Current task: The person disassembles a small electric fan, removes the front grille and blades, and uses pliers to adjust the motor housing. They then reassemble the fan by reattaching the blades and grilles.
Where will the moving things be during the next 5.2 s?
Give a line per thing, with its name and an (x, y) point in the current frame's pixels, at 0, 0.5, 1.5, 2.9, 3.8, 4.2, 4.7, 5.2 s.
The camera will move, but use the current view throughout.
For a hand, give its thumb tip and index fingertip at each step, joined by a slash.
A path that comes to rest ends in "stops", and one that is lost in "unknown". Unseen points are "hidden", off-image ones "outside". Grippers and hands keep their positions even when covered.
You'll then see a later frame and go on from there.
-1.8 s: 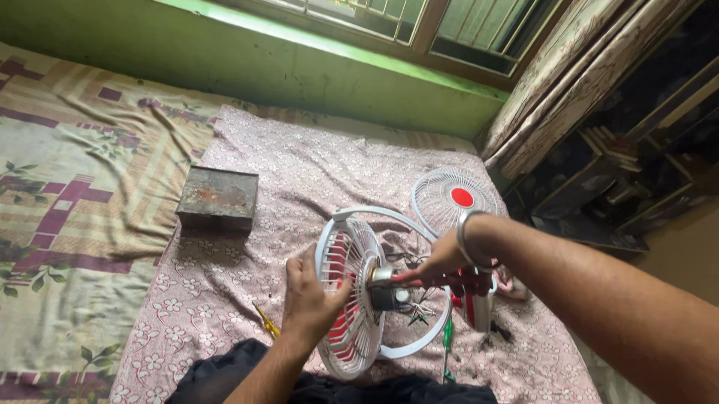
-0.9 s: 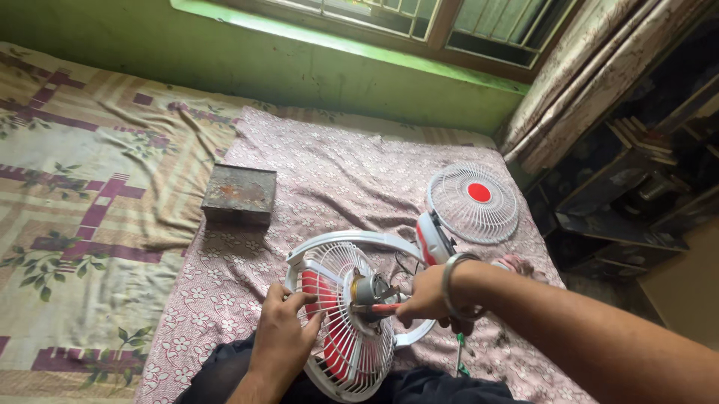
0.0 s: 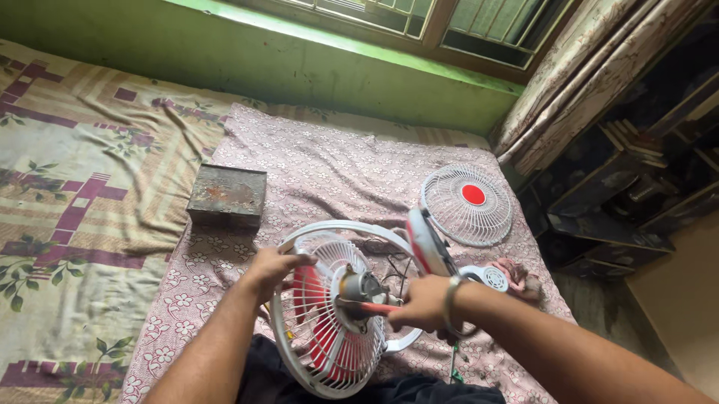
white and red electric fan: (359, 296) (421, 266) (376, 265) (378, 256) (371, 257) (380, 264) (378, 259) (379, 265)
red-handled pliers: (380, 309) (456, 300) hidden hidden hidden hidden hidden hidden
left hand: (315, 262)/(312, 257) (378, 243)/(375, 239) (382, 290)/(382, 275) (388, 275)/(368, 248) (387, 282)/(363, 239) (379, 298)/(380, 252) (387, 290)/(368, 247) (379, 298)/(381, 253)
right hand: (392, 322)/(413, 323) (473, 316)/(482, 316) (372, 276)/(402, 278) (359, 244)/(390, 261) (364, 247)/(381, 260) (346, 294)/(367, 256) (371, 259)/(378, 260) (349, 289)/(382, 260)

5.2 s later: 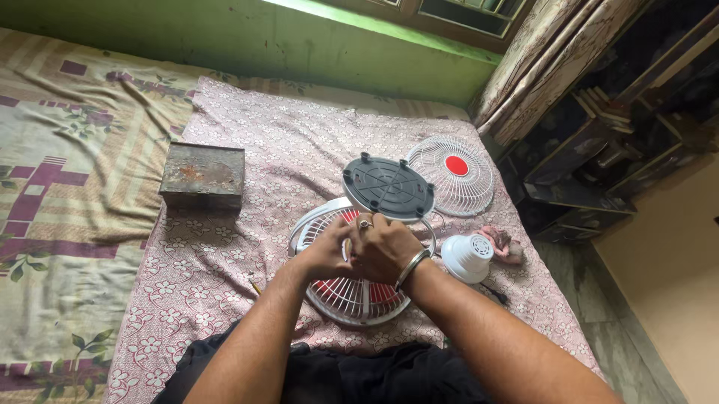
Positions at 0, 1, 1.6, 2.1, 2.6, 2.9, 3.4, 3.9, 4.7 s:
left hand: (368, 273)/(368, 227) (367, 269)/(364, 230) (363, 257)/(351, 223) (379, 266)/(358, 226) (365, 270)/(367, 223) (385, 272)/(375, 234) (373, 252)/(365, 226) (347, 237)/(346, 238) (349, 236)/(345, 242)
right hand: (338, 267)/(371, 235) (335, 262)/(376, 245) (332, 243)/(332, 229) (346, 228)/(364, 244) (336, 260)/(358, 211) (346, 228)/(378, 248) (340, 236)/(353, 219) (368, 245)/(370, 239) (372, 244)/(371, 242)

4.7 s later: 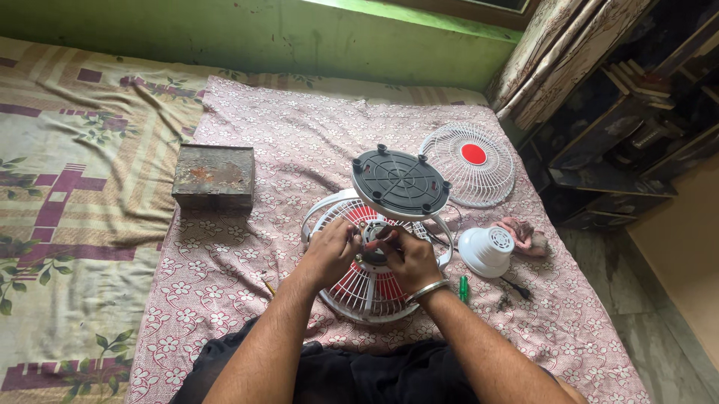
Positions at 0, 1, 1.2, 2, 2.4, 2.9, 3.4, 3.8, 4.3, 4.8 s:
left hand: (355, 235)/(352, 241) (353, 236)/(349, 241) (356, 235)/(348, 237) (367, 264)/(363, 218) (377, 254)/(351, 223) (371, 270)/(372, 230) (381, 251)/(365, 228) (374, 269)/(360, 225) (379, 257)/(370, 233) (387, 252)/(367, 230)
right hand: (378, 243)/(377, 241) (386, 223)/(381, 243) (370, 226)/(371, 249) (337, 264)/(352, 209) (340, 228)/(370, 241) (334, 267)/(353, 232) (345, 230)/(361, 213) (352, 232)/(368, 223) (327, 277)/(358, 241) (356, 249)/(366, 247)

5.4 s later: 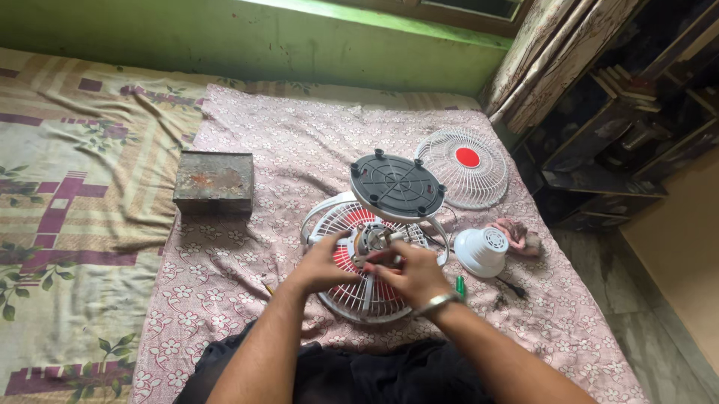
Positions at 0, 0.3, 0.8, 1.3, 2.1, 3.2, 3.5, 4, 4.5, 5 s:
white and red electric fan: (375, 238) (377, 241) (387, 236) (418, 217) (435, 236) (419, 264) (422, 266) (430, 262) (457, 267) (460, 266)
red-handled pliers: (382, 259) (491, 314) (518, 337) stops
left hand: (357, 274)/(342, 231) (331, 269)/(313, 281) (329, 246)/(325, 265) (368, 211)/(366, 209) (409, 213)/(391, 207) (375, 263)/(376, 251) (379, 257)/(379, 244) (397, 244)/(402, 246) (432, 250)/(437, 258) (440, 239)/(437, 239)
right hand: (372, 267)/(380, 261) (515, 313)/(517, 309) (514, 328)/(527, 306) (395, 300)/(421, 254) (426, 293)/(446, 243) (398, 361)/(411, 303) (386, 351)/(412, 305) (386, 351)/(414, 298) (439, 244)/(439, 235) (447, 242)/(447, 237)

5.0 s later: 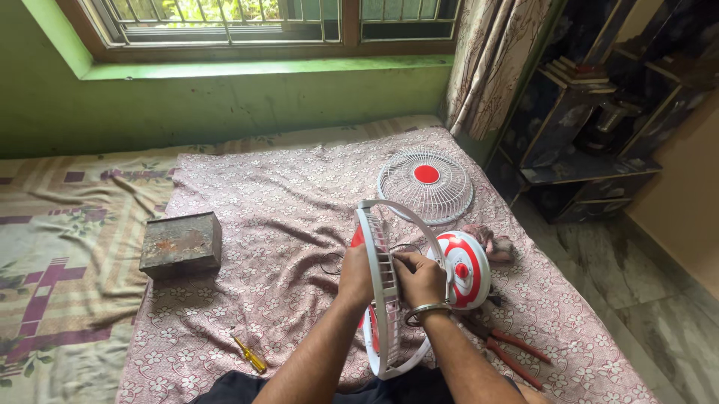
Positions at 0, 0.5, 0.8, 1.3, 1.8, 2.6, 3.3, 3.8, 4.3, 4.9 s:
white and red electric fan: (411, 282) (409, 282) (408, 283) (410, 283) (412, 286) (402, 281) stops
left hand: (385, 258)/(384, 258) (390, 269)/(394, 273) (385, 275)/(388, 275) (373, 253)/(372, 254) (383, 262)/(379, 261) (387, 274)/(385, 268) (387, 269)/(378, 266) (379, 269)/(373, 266) (384, 275)/(380, 273) (383, 278)/(379, 273)

